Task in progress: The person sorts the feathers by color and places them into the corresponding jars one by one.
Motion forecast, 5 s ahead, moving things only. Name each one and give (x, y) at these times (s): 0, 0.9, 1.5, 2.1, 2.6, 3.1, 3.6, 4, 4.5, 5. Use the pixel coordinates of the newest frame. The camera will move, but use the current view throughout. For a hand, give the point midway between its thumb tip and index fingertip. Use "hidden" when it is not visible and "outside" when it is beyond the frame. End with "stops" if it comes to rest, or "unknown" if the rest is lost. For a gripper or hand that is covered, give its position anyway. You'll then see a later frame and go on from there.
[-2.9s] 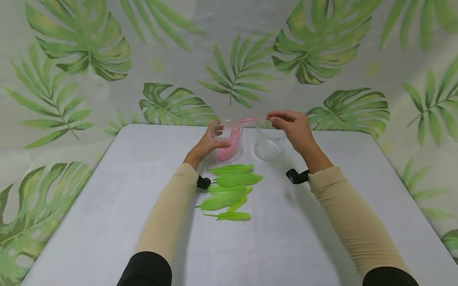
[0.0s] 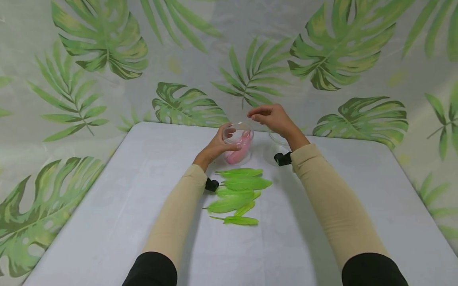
long green feather: (243, 171) (243, 171) (243, 171) (243, 171) (243, 171) (243, 171) (243, 171) (240, 171) (245, 157) (260, 128)
left hand: (238, 134) (238, 134) (238, 133) (233, 132) (220, 122) (212, 164) (222, 172) (221, 171) (222, 162) (234, 133)
right hand: (253, 116) (287, 133) (309, 139) (301, 145) (291, 140) stops

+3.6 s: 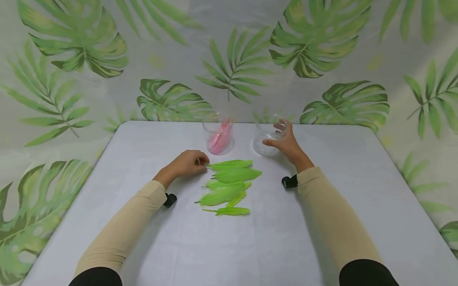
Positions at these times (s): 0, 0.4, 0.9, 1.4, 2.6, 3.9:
long green feather: (233, 163) (229, 164) (232, 150) (245, 120) (269, 107) (268, 120)
left hand: (211, 166) (210, 166) (210, 156) (219, 127) (245, 105) (250, 114)

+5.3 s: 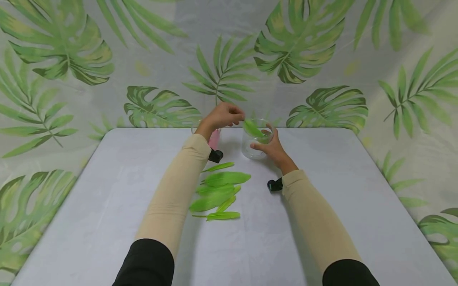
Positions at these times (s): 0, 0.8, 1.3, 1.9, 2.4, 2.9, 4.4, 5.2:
small narrow green feather: (220, 166) (220, 166) (220, 166) (221, 171) (222, 159) (222, 162) (257, 124) (257, 135)
left hand: (247, 116) (206, 164) (206, 173) (206, 173) (208, 161) (211, 156) (252, 107) (253, 120)

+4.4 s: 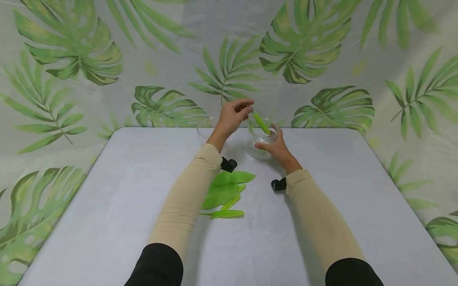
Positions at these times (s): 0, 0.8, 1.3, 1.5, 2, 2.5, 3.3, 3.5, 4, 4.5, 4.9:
small narrow green feather: (262, 124) (262, 135) (262, 135) (262, 135) (258, 135) stops
large broad green feather: (236, 177) (236, 177) (236, 177) (236, 177) (236, 177) (236, 177) (234, 177) (234, 177) (229, 151) (229, 157) (234, 156)
left hand: (257, 107) (258, 119) (258, 120) (258, 121) (255, 118) (227, 159) (214, 177) (215, 176) (216, 159) (218, 154) (226, 147)

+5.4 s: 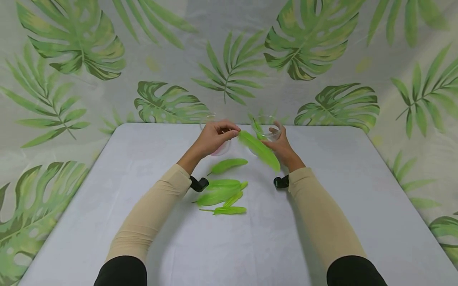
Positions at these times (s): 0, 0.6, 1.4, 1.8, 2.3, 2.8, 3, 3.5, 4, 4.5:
large broad green feather: (260, 150) (253, 126) (258, 120) (262, 128) (262, 131) stops
left hand: (241, 132) (249, 99) (255, 95) (259, 108) (261, 112) (260, 114) (261, 115) (262, 114) (262, 115) (257, 114)

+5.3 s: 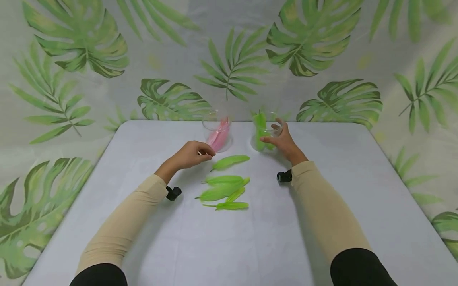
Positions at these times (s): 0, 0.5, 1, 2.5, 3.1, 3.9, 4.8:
medium green feather: (231, 161) (232, 159) (225, 147) (251, 111) (259, 116) (262, 121) (263, 125)
left hand: (216, 156) (219, 167) (221, 169) (248, 97) (254, 103) (261, 109) (261, 111)

